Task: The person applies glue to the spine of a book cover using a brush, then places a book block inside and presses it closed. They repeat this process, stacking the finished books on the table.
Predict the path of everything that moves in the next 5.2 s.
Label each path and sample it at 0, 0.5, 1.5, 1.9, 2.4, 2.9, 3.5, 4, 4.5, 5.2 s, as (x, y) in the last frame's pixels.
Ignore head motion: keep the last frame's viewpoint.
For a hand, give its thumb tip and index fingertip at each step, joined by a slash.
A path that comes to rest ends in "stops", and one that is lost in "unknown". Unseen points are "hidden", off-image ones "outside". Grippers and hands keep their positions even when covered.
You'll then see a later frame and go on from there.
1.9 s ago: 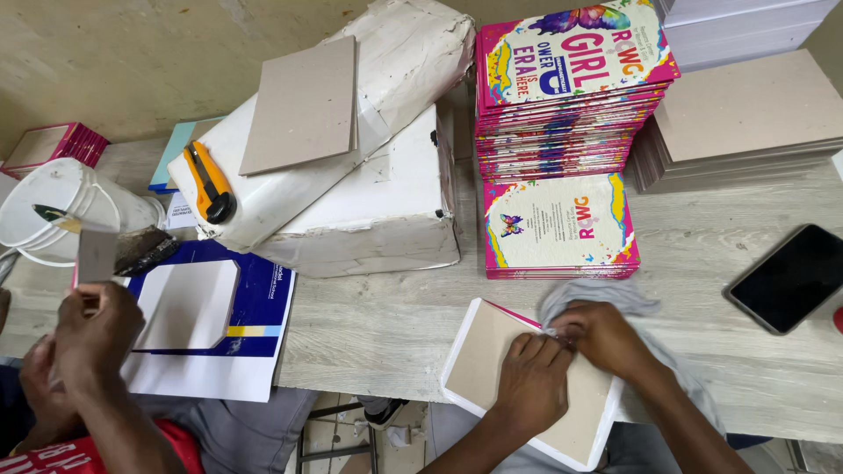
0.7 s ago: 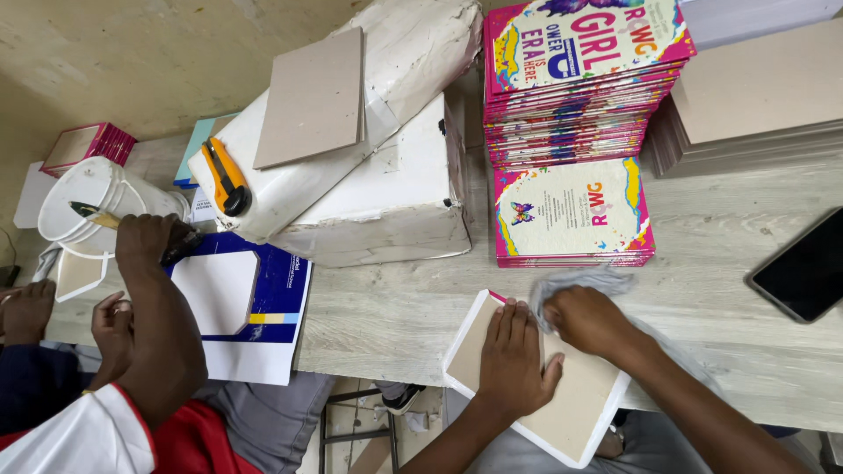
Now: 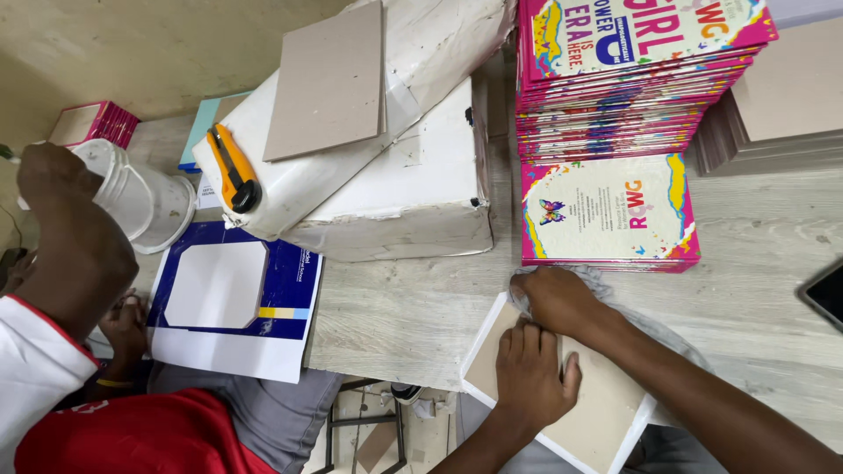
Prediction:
pink-edged cardboard book cover: (558, 387) (558, 388) (564, 389) (556, 387) (578, 359) (589, 400) (584, 357) (580, 369) (584, 375) (579, 387)
grey cloth rag: (613, 303) (651, 314) (770, 313) (789, 385) (789, 385) (789, 385) (789, 385) (789, 385) (789, 385) (732, 332)
left hand: (573, 355)/(551, 346) (566, 356)/(545, 306) (513, 380)/(518, 370) (533, 424)/(523, 392) (539, 389)/(539, 371) (571, 372)/(608, 368) (543, 308)/(543, 295) (591, 359)/(610, 321) (594, 363)/(608, 326) (591, 374)/(620, 344)
right hand: (530, 315)/(531, 305) (636, 361)/(636, 367) (695, 322)/(699, 278) (625, 366)/(613, 363) (644, 438)/(656, 463) (625, 437)/(632, 376) (652, 343)/(654, 323) (652, 383)/(650, 345) unknown

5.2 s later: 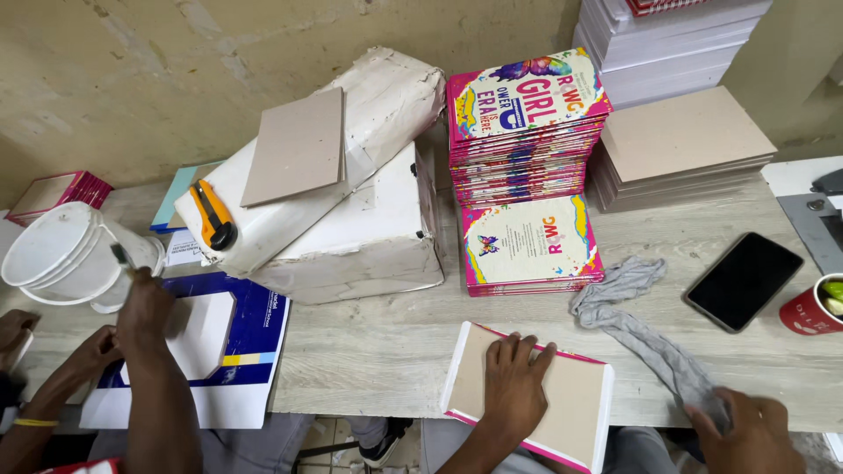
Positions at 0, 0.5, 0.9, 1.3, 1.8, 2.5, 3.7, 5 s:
pink-edged cardboard book cover: (527, 396) (524, 396) (523, 395) (523, 395) (526, 402) (529, 402) (526, 404) (584, 424)
grey cloth rag: (648, 337) (585, 299) (590, 299) (594, 300) (605, 316) (632, 348) (654, 317) (651, 324)
left hand: (532, 378)/(552, 347) (536, 374)/(550, 354) (528, 375)/(539, 356) (532, 378)/(531, 348) (539, 376)/(510, 335) (528, 374)/(504, 353) (536, 452)/outside (499, 405)/(504, 374)
right hand: (689, 405)/(712, 391) (555, 339)/(551, 333) (553, 353)/(550, 355) (553, 350)/(549, 346) (588, 376)/(585, 377) (557, 349)/(551, 361) (616, 333)/(608, 309) (564, 366)/(586, 390)

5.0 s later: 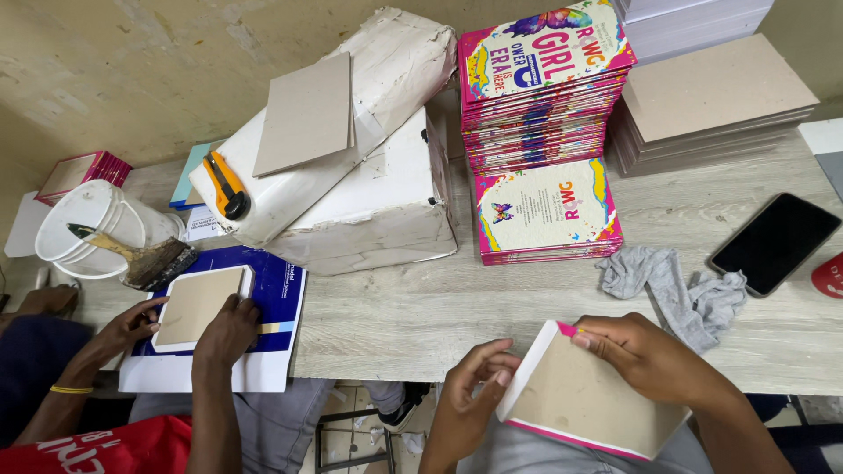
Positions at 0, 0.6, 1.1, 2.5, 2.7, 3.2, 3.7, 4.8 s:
pink-edged cardboard book cover: (595, 395) (612, 413) (613, 409) (528, 395) (533, 401) (537, 425) (524, 423) (539, 353)
left hand: (507, 376)/(513, 346) (530, 367)/(536, 375) (534, 356)/(542, 367) (503, 351)/(492, 383) (528, 371)/(529, 380) (541, 376)/(538, 379) (517, 344)/(515, 368) (499, 297)/(499, 286)
right hand: (576, 338)/(598, 362) (553, 368)/(576, 384) (557, 371)/(572, 383) (582, 373)/(560, 338) (530, 372)/(525, 366) (561, 376)/(557, 374) (540, 365)/(516, 349) (574, 279)/(568, 272)

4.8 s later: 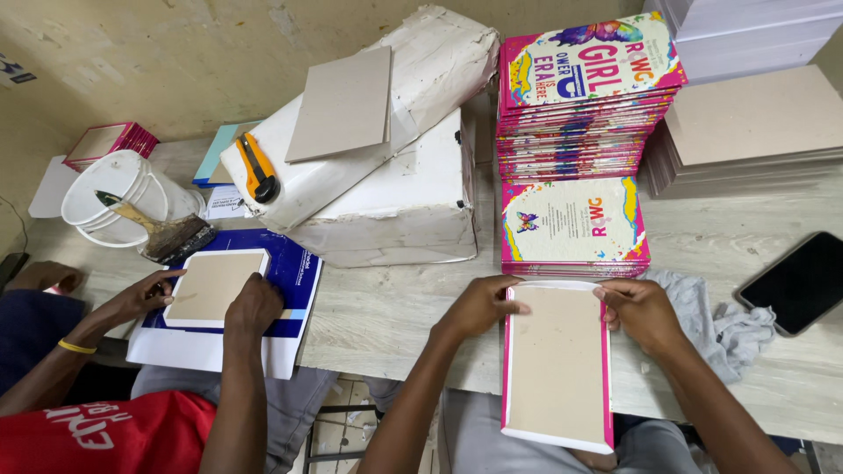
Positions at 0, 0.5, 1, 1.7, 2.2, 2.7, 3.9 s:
pink-edged cardboard book cover: (557, 365) (556, 367) (521, 362) (518, 364) (518, 357) (522, 369) (599, 429)
grey cloth rag: (705, 320) (705, 320) (705, 320) (597, 292) (644, 334) (684, 344) (651, 319)
left hand: (522, 304)/(522, 293) (546, 319)/(555, 292) (539, 346)/(572, 325) (537, 346)/(554, 342) (531, 343)/(555, 333) (255, 306)/(258, 315) (530, 375)/(529, 379)
right hand: (600, 294)/(594, 286) (575, 323)/(583, 295) (680, 371)/(691, 348) (568, 310)/(566, 317) (640, 391)/(638, 358) (719, 386)/(752, 329) (543, 377)/(548, 390)

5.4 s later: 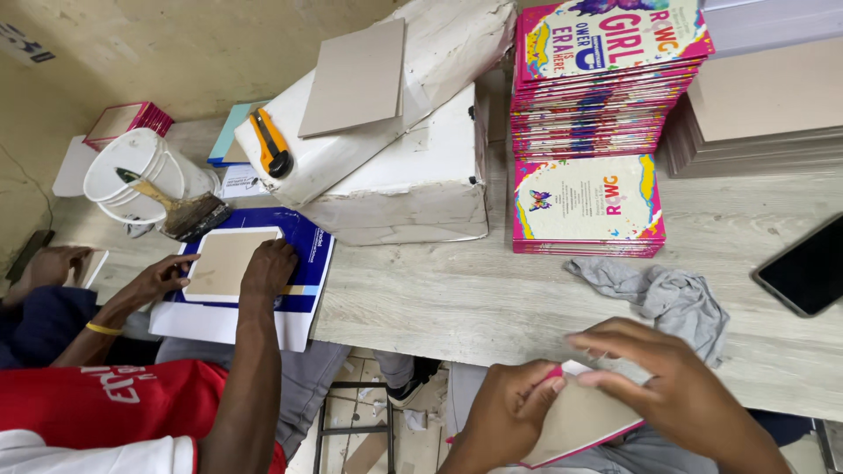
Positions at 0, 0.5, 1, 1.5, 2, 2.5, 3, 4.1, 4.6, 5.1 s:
pink-edged cardboard book cover: (573, 419) (569, 426) (555, 430) (548, 396) (539, 393) (536, 363) (535, 367) (513, 361) (518, 363) (519, 351)
grey cloth rag: (663, 300) (663, 300) (663, 300) (663, 300) (663, 300) (663, 300) (663, 300) (601, 291) (608, 294) (735, 344)
left hand: (559, 375)/(555, 394) (567, 383)/(566, 388) (555, 357)/(544, 383) (496, 330)/(489, 357) (505, 332)/(512, 327) (524, 308)/(514, 276) (531, 317)/(551, 289) (514, 330)/(536, 321) (513, 337)/(537, 326) (453, 315)/(470, 310)
right hand: (588, 372)/(574, 346) (586, 383)/(585, 382) (579, 389)/(549, 356) (636, 357)/(615, 378) (590, 333)/(580, 331) (566, 317)/(573, 292) (552, 333)/(567, 301) (536, 297)/(530, 300) (545, 302)/(536, 305) (650, 345)/(638, 344)

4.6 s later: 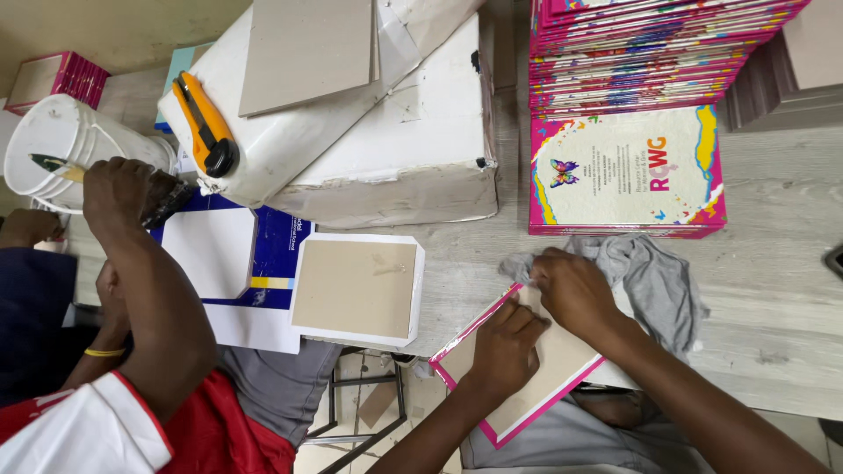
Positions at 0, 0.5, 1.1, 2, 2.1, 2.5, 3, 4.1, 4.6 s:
pink-edged cardboard book cover: (527, 362) (528, 352) (519, 344) (632, 205) (625, 206) (617, 173) stops
grey cloth rag: (632, 283) (780, 339) (798, 334) (798, 334) (798, 334) (798, 334) (798, 334) (754, 296) (754, 268)
white-edged cardboard book cover: (357, 288) (357, 288) (357, 288) (357, 288) (357, 288) (357, 288) (357, 288) (352, 295) (361, 358)
left hand: (520, 338)/(549, 326) (451, 318)/(470, 310) (422, 347)/(435, 376) (567, 261)/(532, 210) (570, 261)/(535, 211) (562, 235)/(522, 191) (558, 227)/(526, 186) (349, 321)/(353, 323) (364, 394)/(347, 386)
right hand: (556, 290)/(547, 294) (679, 342)/(664, 336) (647, 322)/(646, 303) (694, 240)/(705, 227) (666, 258)/(696, 219) (657, 233)/(726, 186) (661, 235)/(705, 188) (696, 319)/(718, 285) (718, 286)/(736, 252)

